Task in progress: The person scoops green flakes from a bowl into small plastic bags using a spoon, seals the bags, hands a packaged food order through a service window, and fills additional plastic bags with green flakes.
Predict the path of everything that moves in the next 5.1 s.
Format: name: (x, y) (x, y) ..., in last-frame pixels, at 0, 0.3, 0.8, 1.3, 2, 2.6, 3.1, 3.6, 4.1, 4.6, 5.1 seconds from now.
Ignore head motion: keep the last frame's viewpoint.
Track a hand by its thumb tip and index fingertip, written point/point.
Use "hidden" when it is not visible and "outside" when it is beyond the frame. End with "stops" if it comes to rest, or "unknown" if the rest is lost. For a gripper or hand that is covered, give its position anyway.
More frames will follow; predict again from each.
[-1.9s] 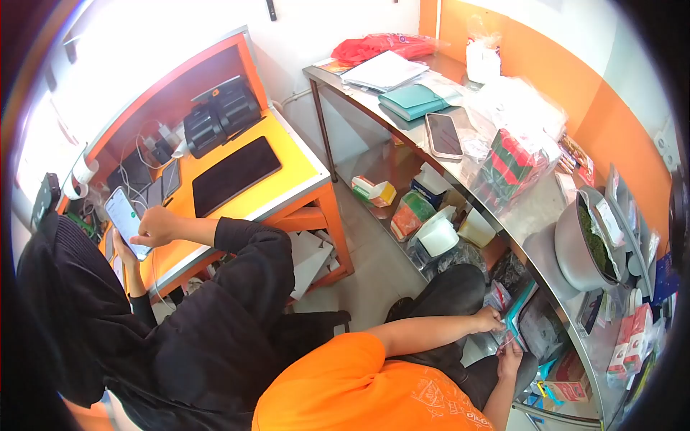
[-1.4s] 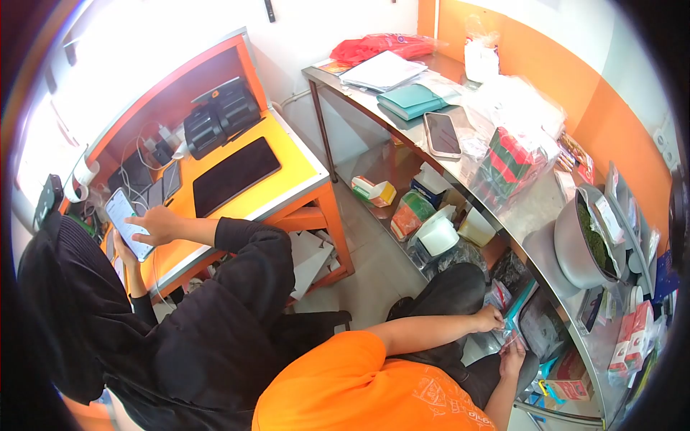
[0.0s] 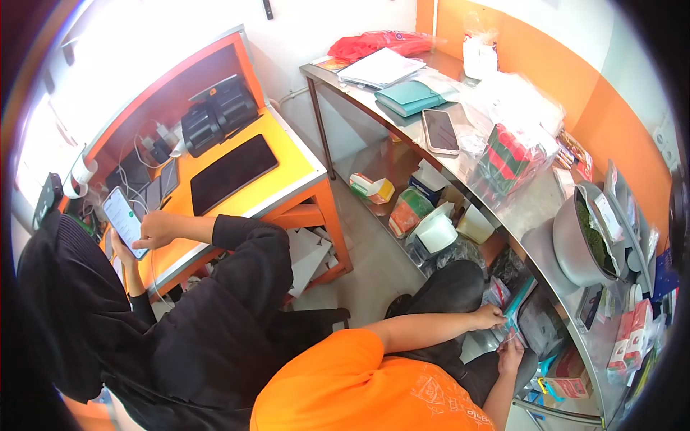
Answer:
black long-handled spoon: hidden hidden hidden hidden (619, 280) (619, 280) (621, 267) (609, 245) (600, 247) (606, 254) (617, 252)
left hand: (505, 322)/(500, 324) (504, 324)/(502, 322) (505, 318)/(499, 320) (494, 350)/(503, 336) (497, 352)/(506, 341) (500, 331)/(504, 328) (500, 327)/(504, 324) (502, 331)/(507, 328) (499, 331)/(504, 328) (498, 336)/(504, 332) (500, 341)/(508, 335)
right hand: (509, 336)/(510, 327) (509, 336)/(510, 329) (506, 338)/(507, 330) (497, 340)/(495, 338) (503, 345)/(498, 342) (553, 355)/(548, 350) (625, 270)/(627, 266) (618, 249)/(615, 252) (609, 257)/(607, 256) (612, 261)/(610, 259) (629, 244)/(619, 253)

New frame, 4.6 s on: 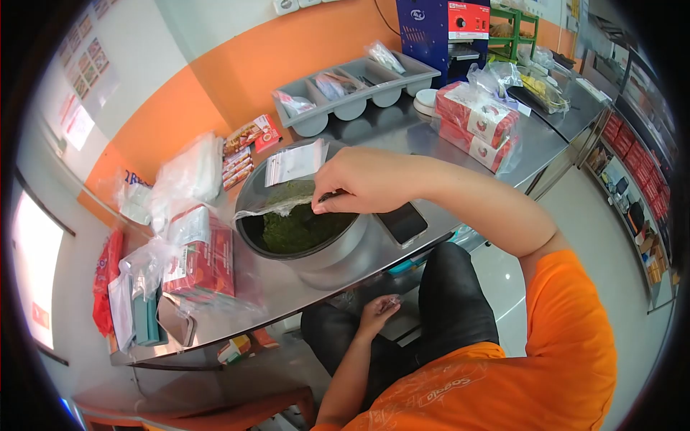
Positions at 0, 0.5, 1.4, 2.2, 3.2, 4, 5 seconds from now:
small clear zip bag: (388, 305) (392, 309) (396, 333) (260, 243) (296, 207) (287, 211) (276, 210)
black long-handled spoon: (322, 205) (319, 196) (343, 194) (349, 190) (336, 175) (337, 184) (340, 159)
left hand: (398, 306)/(397, 297) (400, 313)/(398, 300) (406, 342)/(401, 319) (277, 254)/(255, 222) (314, 222)/(295, 190) (309, 212)/(295, 198) (307, 202)/(295, 191)
right hand: (328, 211)/(329, 204) (307, 182)/(320, 198) (363, 152)/(362, 171) (383, 155)/(376, 171) (365, 147)/(353, 164) (374, 162)/(363, 172) (403, 119)/(387, 136)

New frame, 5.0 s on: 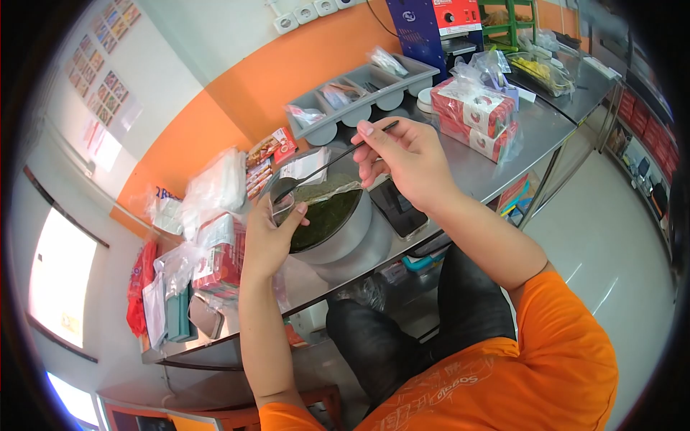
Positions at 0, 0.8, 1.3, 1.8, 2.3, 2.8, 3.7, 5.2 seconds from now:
small clear zip bag: (280, 211) (315, 296) (405, 308) (407, 299) (404, 302) (402, 305) hidden (469, 203)
black long-handled spoon: (327, 165) (351, 203) stops
left hand: (305, 203)/(296, 195) (353, 310)/(341, 288) (415, 312)/(411, 296) (403, 295)/(403, 292) (402, 296)/(403, 295) (401, 298)/(402, 299) (401, 305)/(398, 296) (329, 350)/(379, 328)
right hand: (365, 125)/(358, 141) (414, 273)/(404, 257) (415, 296)/(414, 296) (413, 289)/(412, 288) (411, 293)/(409, 292) (412, 297)/(412, 295) (414, 292)/(410, 288) (483, 208)/(475, 204)

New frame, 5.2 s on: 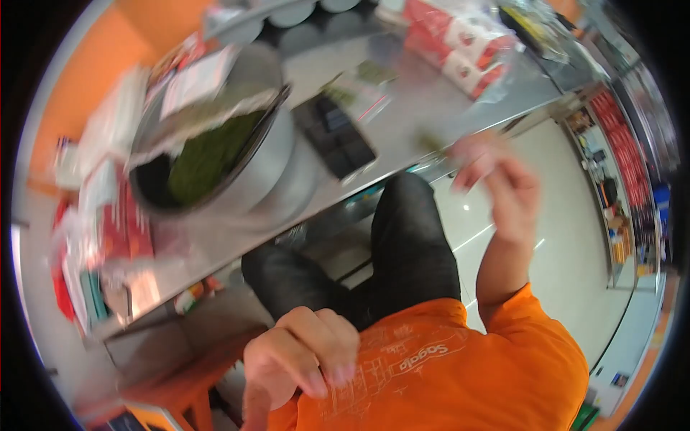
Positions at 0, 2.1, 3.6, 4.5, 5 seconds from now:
small clear zip bag: (440, 145) (387, 113) stops
small clear zip bag: hidden hidden (343, 233) (341, 254) (330, 248)
left hand: (252, 430)/(321, 389) outside (341, 247)/(346, 236) (345, 253)/(343, 249) (331, 248)/(330, 246)
right hand: (477, 167)/(467, 158) (222, 16)/(220, 10) (350, 230)/(346, 227) (343, 265)/(341, 253) (340, 250)/(338, 247)

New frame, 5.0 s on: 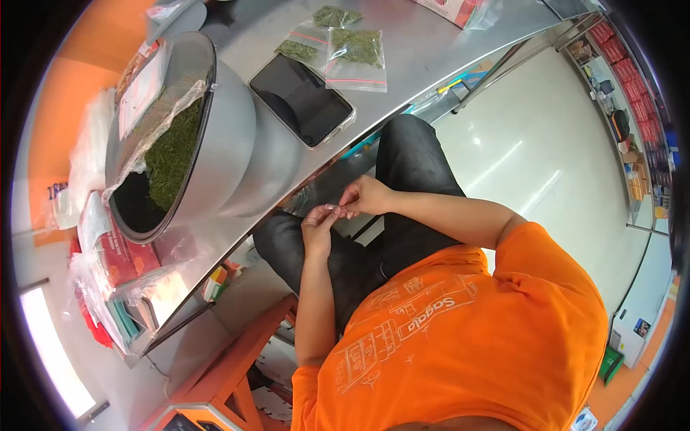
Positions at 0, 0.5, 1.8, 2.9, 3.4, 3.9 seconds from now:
left hand: (336, 210)/(335, 208) (338, 214)/(334, 208) (338, 217)/(341, 226) (323, 209)/(327, 209) (354, 214)/(329, 195) (354, 219)/(338, 201)

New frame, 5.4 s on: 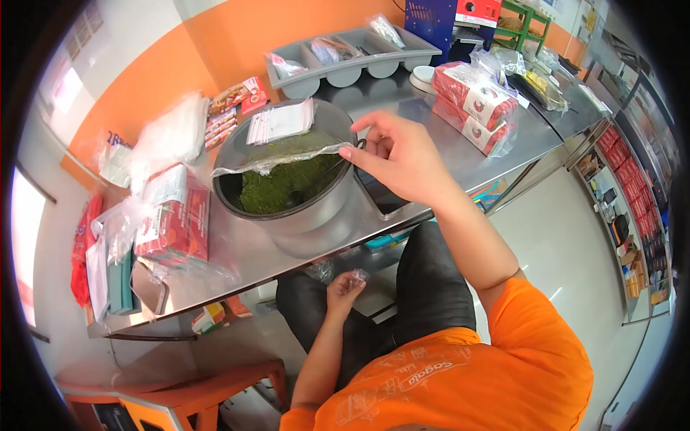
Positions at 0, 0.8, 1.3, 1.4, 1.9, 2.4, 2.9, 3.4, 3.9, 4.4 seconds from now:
black long-handled spoon: (347, 157) (296, 163) (303, 159) (296, 163) (293, 168) (304, 161) (304, 146) (297, 165) (307, 167) (307, 163)
right hand: (355, 151)/(360, 133) (299, 163)/(295, 157) (303, 163)/(306, 157) (298, 166)/(295, 161) (300, 170)/(300, 165) (307, 159)/(310, 153) (305, 152)/(316, 145) (300, 168)/(305, 162) (306, 152)/(316, 157) (309, 129)/(307, 147)

